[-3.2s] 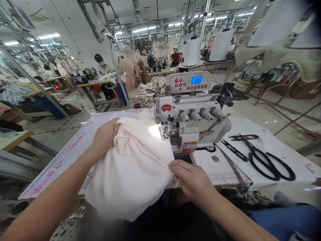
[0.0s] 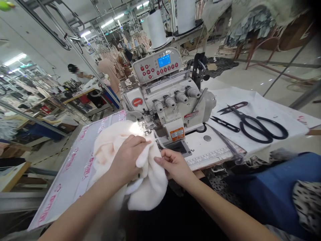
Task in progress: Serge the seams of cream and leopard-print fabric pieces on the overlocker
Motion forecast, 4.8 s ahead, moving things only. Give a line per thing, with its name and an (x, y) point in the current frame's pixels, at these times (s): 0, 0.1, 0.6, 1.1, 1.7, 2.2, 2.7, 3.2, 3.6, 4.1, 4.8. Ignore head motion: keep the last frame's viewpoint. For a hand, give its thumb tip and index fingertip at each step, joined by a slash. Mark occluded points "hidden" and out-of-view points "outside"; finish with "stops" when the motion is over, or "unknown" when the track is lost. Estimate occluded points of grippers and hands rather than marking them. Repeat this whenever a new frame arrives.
cream garment with leopard-print lining: (128, 164) (127, 164) (123, 164) (121, 162) (120, 168) (120, 169) (119, 166) (124, 178) (95, 216) (68, 217) hidden
left hand: (144, 151)/(151, 145) (147, 154)/(153, 146) (149, 150)/(151, 149) (149, 148)/(151, 151) (86, 178)/(96, 168) (121, 193)/(122, 190) (148, 201)/(154, 191) (90, 206)/(100, 192) outside/(66, 227) outside/(68, 234) outside
right hand: (155, 158)/(161, 164) (155, 159)/(160, 165) (154, 162)/(156, 165) (155, 155)/(156, 159) (134, 180)/(132, 168) (150, 190)/(146, 191) (156, 186)/(148, 186) outside/(129, 240) outside outside unknown

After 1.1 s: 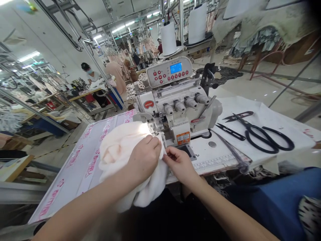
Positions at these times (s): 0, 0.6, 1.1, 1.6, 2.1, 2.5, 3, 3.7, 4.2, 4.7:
cream garment with leopard-print lining: (129, 161) (130, 165) (128, 167) (128, 164) (131, 177) (105, 210) (80, 208) outside hidden hidden
left hand: (157, 149)/(158, 152) (98, 172)/(107, 164) (130, 190)/(130, 187) (155, 200)/(161, 191) (97, 202)/(107, 188) outside/(74, 220) outside/(75, 227) outside unknown
right hand: (162, 156)/(163, 160) (143, 178)/(140, 167) (157, 190)/(152, 191) (163, 187)/(155, 186) outside/(133, 240) outside outside unknown

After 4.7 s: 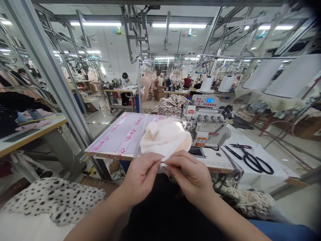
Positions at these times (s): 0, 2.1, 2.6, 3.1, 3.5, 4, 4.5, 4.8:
cream garment with leopard-print lining: (165, 141) (172, 158) (169, 151) (172, 144) (179, 137) (176, 130) (173, 121) (174, 119)
left hand: (158, 164)/(168, 160) (165, 138)/(161, 131) (168, 131)/(158, 127) (172, 123)/(161, 117) (172, 118)/(162, 111) (170, 113)/(161, 105) (169, 108)/(161, 99) (171, 110)/(167, 101)

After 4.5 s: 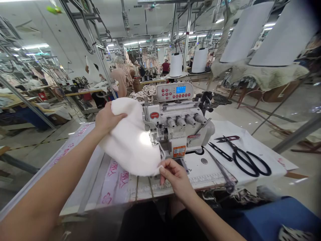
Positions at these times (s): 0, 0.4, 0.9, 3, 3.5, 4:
cream garment with leopard-print lining: (130, 139) (132, 135) (126, 136) (61, 207) (36, 235) outside
left hand: (126, 114)/(113, 104) (128, 118)/(119, 105) (147, 157)/(154, 153) unknown
right hand: (160, 167)/(162, 171) (159, 154)/(160, 156) (159, 159)/(157, 161) (73, 186)/(77, 164) (74, 195)/(72, 187) outside/(72, 195)

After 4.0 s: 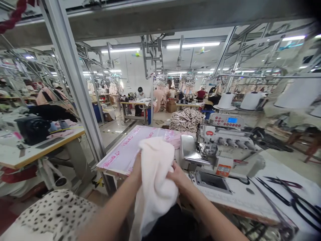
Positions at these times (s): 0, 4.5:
right hand: (165, 175)/(162, 159) outside

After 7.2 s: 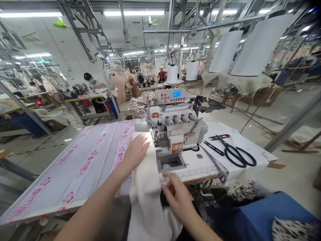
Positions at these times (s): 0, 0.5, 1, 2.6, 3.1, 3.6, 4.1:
cream fabric piece: (146, 191) (148, 184) (148, 182) hidden hidden hidden (144, 175)
leopard-print fabric piece: (296, 230) (296, 230) (296, 230) outside outside (226, 237) outside
left hand: (148, 143)/(149, 140) (150, 156)/(152, 146) (137, 151)/(133, 142) unknown

